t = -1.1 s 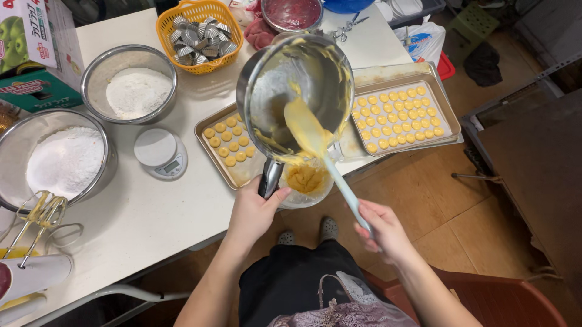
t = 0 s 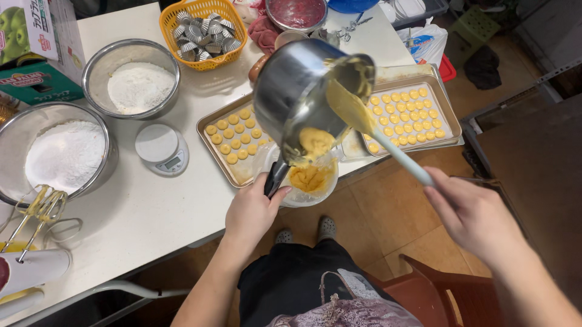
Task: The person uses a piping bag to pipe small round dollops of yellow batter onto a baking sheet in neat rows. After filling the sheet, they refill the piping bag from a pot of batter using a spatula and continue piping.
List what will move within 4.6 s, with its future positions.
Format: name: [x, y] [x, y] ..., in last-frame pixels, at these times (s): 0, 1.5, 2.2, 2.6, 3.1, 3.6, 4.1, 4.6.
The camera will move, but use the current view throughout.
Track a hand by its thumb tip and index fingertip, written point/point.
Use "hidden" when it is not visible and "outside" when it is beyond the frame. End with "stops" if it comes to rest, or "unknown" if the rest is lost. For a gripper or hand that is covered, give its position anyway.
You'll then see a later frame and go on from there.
steel saucepan with black handle: [311, 102] [279, 83] [275, 92] [276, 98] [288, 97] [276, 87] [303, 102] [313, 106]
light blue silicone spatula: [382, 141] [349, 192] [362, 188] [369, 159] [335, 178] [368, 172] [380, 148] [341, 182]
left hand: [290, 188]/[271, 182] [269, 177]/[250, 171] [270, 183]/[253, 184] [273, 186]/[259, 190] [285, 189]/[273, 193] [280, 180]/[269, 187] [282, 189]/[263, 182] [286, 194]/[268, 182]
right hand: [431, 194]/[429, 168] [383, 240]/[382, 217] [391, 239]/[393, 217] [399, 219]/[396, 195] [370, 229]/[363, 204] [405, 234]/[394, 212] [418, 198]/[416, 176] [381, 222]/[367, 210]

